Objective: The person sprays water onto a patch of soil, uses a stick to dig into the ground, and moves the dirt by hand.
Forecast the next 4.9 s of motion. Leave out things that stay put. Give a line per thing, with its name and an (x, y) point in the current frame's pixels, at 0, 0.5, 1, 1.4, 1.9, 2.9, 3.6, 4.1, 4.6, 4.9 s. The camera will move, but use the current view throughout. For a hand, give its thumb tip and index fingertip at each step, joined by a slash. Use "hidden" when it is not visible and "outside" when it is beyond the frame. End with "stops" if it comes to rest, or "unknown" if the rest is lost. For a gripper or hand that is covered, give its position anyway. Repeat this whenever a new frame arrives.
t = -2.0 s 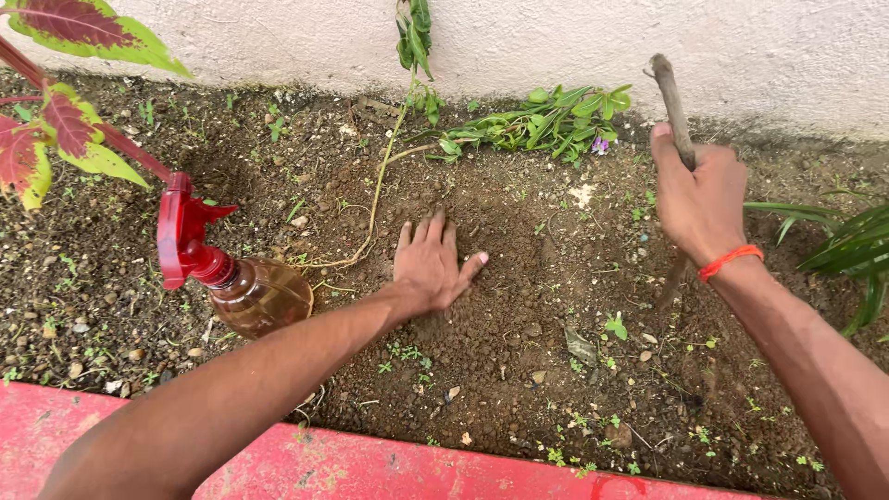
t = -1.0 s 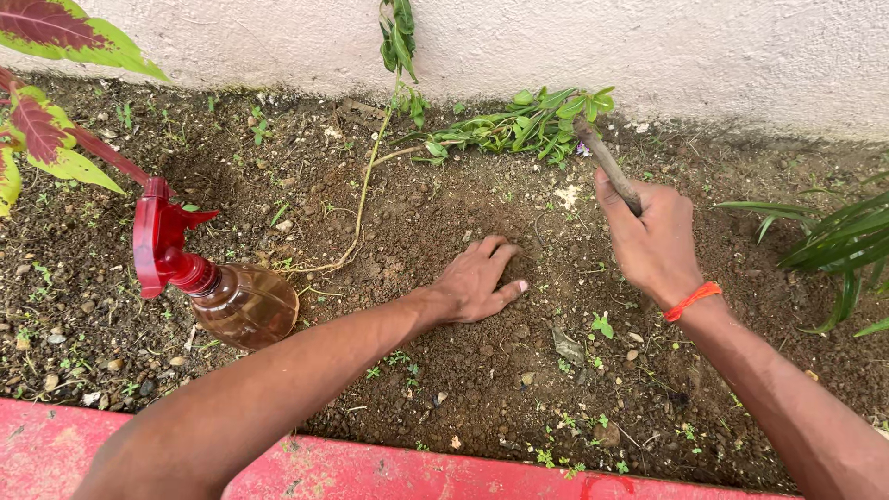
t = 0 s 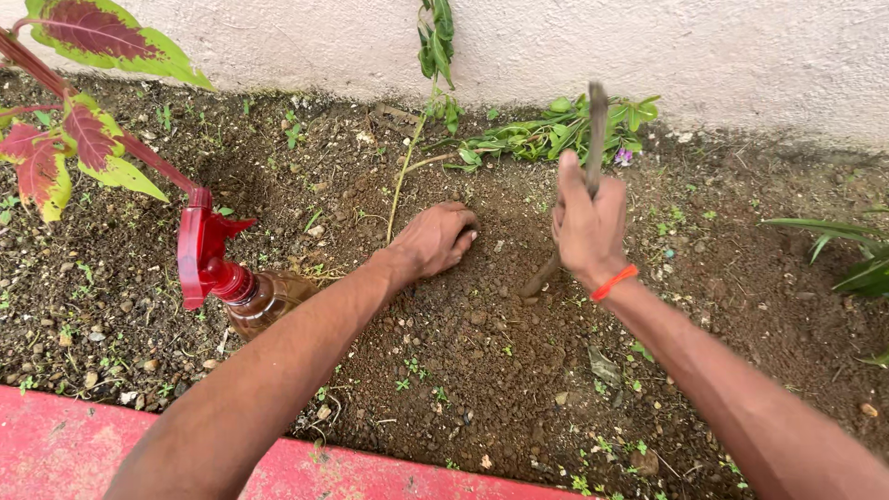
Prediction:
wooden stick: (590, 187) (634, 285) (556, 172) (540, 149) (534, 143) (591, 253) (603, 216) (617, 197) (597, 233) (585, 276)
right hand: (573, 157)/(575, 206) (616, 253)/(611, 303) (532, 138)/(550, 188) (524, 121)/(521, 166) (508, 113)/(515, 171) (570, 215)/(566, 265) (589, 178)/(583, 230) (598, 153)/(592, 211) (577, 197)/(572, 246) (560, 239)/(558, 286)

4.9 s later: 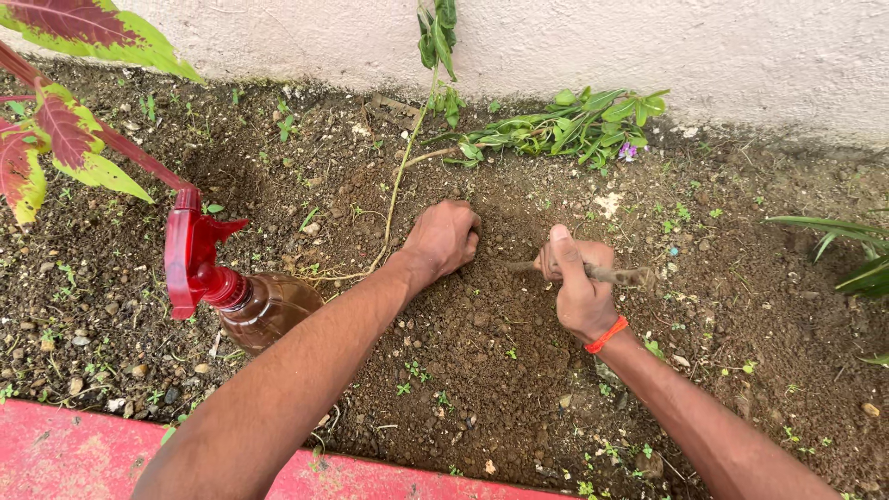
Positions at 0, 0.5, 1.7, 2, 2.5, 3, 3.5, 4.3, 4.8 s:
wooden stick: (590, 272) (639, 232) (584, 309) (571, 386) (676, 299) (702, 303) (706, 304) (688, 237) (676, 245)
left hand: (462, 234)/(466, 237) (459, 241)/(482, 235) (468, 241)/(489, 237) (479, 243)/(490, 236) (524, 297)/(510, 284) (544, 337)/(538, 321) (583, 362)/(565, 323) (492, 361)/(474, 316) (443, 294)/(436, 260)
right hand: (565, 235)/(562, 283) (611, 194)/(619, 253) (559, 277)/(553, 316) (530, 344)/(557, 364) (656, 246)/(635, 291) (676, 249)/(653, 284) (677, 243)/(669, 286) (662, 193)/(659, 260) (650, 203)/(645, 266)

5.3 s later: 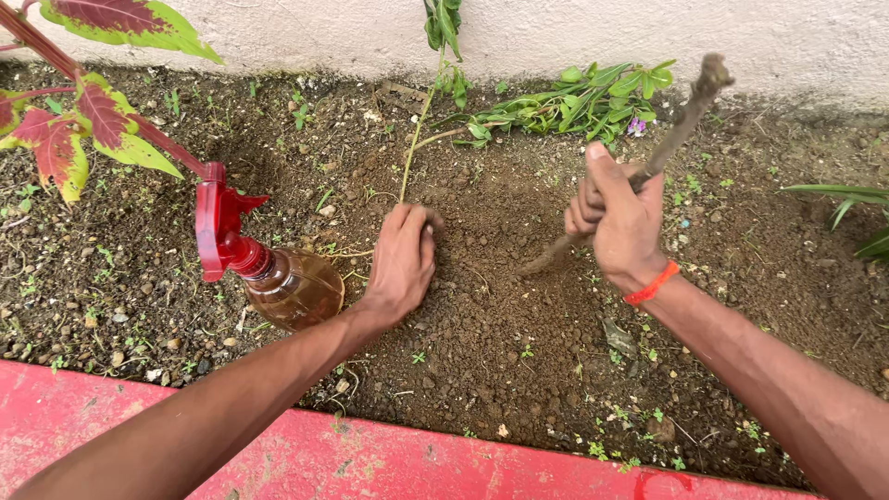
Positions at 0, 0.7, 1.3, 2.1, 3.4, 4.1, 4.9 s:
wooden stick: (636, 181) (562, 220) (558, 205) (575, 187) (632, 156) (631, 194) (638, 173)
left hand: (424, 229)/(434, 225) (451, 194)/(438, 215) (442, 195)/(444, 198) (439, 218)/(457, 204) (449, 225)/(468, 213) stops
right hand: (602, 149)/(612, 212) (527, 191)/(543, 244) (526, 179)/(534, 230) (555, 155)/(558, 209) (610, 122)/(602, 176) (606, 162)/(604, 212) (618, 140)/(617, 193)

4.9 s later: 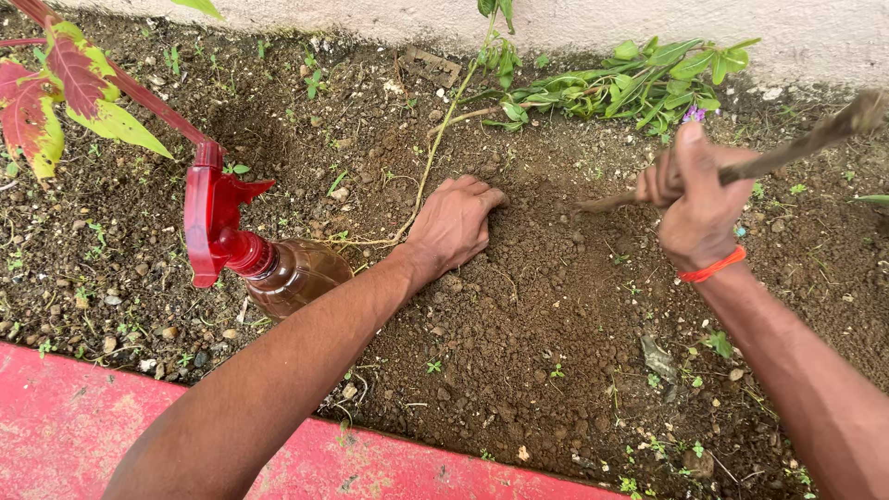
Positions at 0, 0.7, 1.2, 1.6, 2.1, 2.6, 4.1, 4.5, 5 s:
wooden stick: (720, 176) (722, 190) (741, 162) (765, 165) (787, 181) (789, 185) (808, 209) (833, 213) (866, 208)
left hand: (475, 215)/(497, 197) (478, 214)/(498, 195) (482, 215)/(498, 200) (537, 212)/(543, 207) (554, 219)/(543, 209) (579, 249)/(568, 234) (574, 233)/(577, 238) (644, 233)/(581, 241) (609, 257)/(617, 263)
right hand: (701, 135)/(686, 197) (699, 143)/(687, 201) (725, 119)/(704, 181) (753, 119)/(728, 184) (763, 133)/(739, 205) (763, 136)/(743, 208) (782, 156)/(758, 232) (805, 165)/(773, 237) (829, 163)/(801, 240)

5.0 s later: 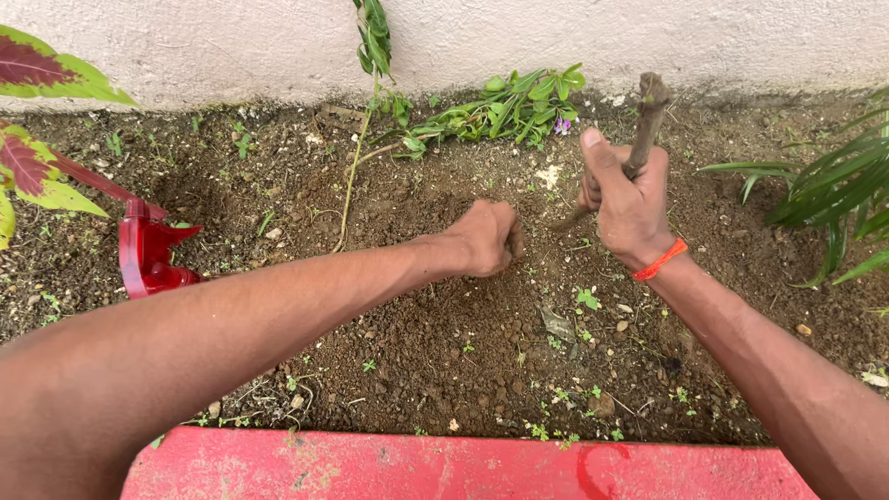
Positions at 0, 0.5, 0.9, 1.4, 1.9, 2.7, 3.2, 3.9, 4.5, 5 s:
wooden stick: (632, 167) (646, 161) (644, 168) (636, 173) (631, 172) (629, 149) (556, 173) (509, 234) (550, 243) (607, 181)
left hand: (506, 248)/(514, 252) (534, 296)/(554, 307) (561, 356)/(566, 349) (569, 352)/(576, 353) (594, 371)/(584, 363) (408, 223)/(405, 232) (432, 224)/(424, 230) (415, 240)/(427, 243) (449, 233)/(449, 244) (454, 235)/(471, 239)
right hand: (597, 139)/(606, 199) (618, 123)/(623, 185) (613, 134)/(621, 195) (603, 142)/(610, 203) (599, 141)/(611, 202) (605, 114)/(609, 171) (526, 143)/(537, 197) (479, 204)/(496, 253) (521, 211)/(532, 260) (594, 130)/(598, 195)

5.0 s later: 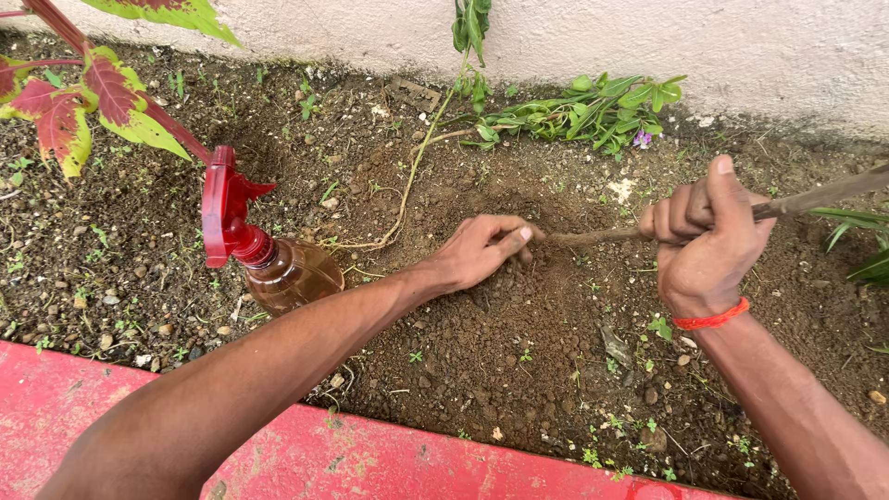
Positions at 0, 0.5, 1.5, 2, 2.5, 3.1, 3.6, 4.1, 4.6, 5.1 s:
wooden stick: (736, 214) (749, 209) (770, 195) (781, 201) (761, 203) (750, 201) (658, 212) (526, 368) (589, 205) (552, 315)
left hand: (525, 237)/(537, 244) (522, 293)/(536, 274) (550, 277)/(551, 249) (545, 337)/(564, 312) (527, 323)/(542, 293) (542, 404)/(578, 359) (482, 221)/(482, 215) (483, 216)/(478, 226) (481, 215)/(475, 236) (482, 221)/(478, 235)
right hand: (736, 158)/(720, 226) (741, 152)/(727, 222) (767, 138)/(746, 209) (774, 143)/(754, 215) (738, 155)/(725, 223) (725, 155)/(714, 221) (639, 176)/(636, 233) (491, 349)/(526, 353) (564, 174)/(576, 228) (504, 285)/(529, 304)

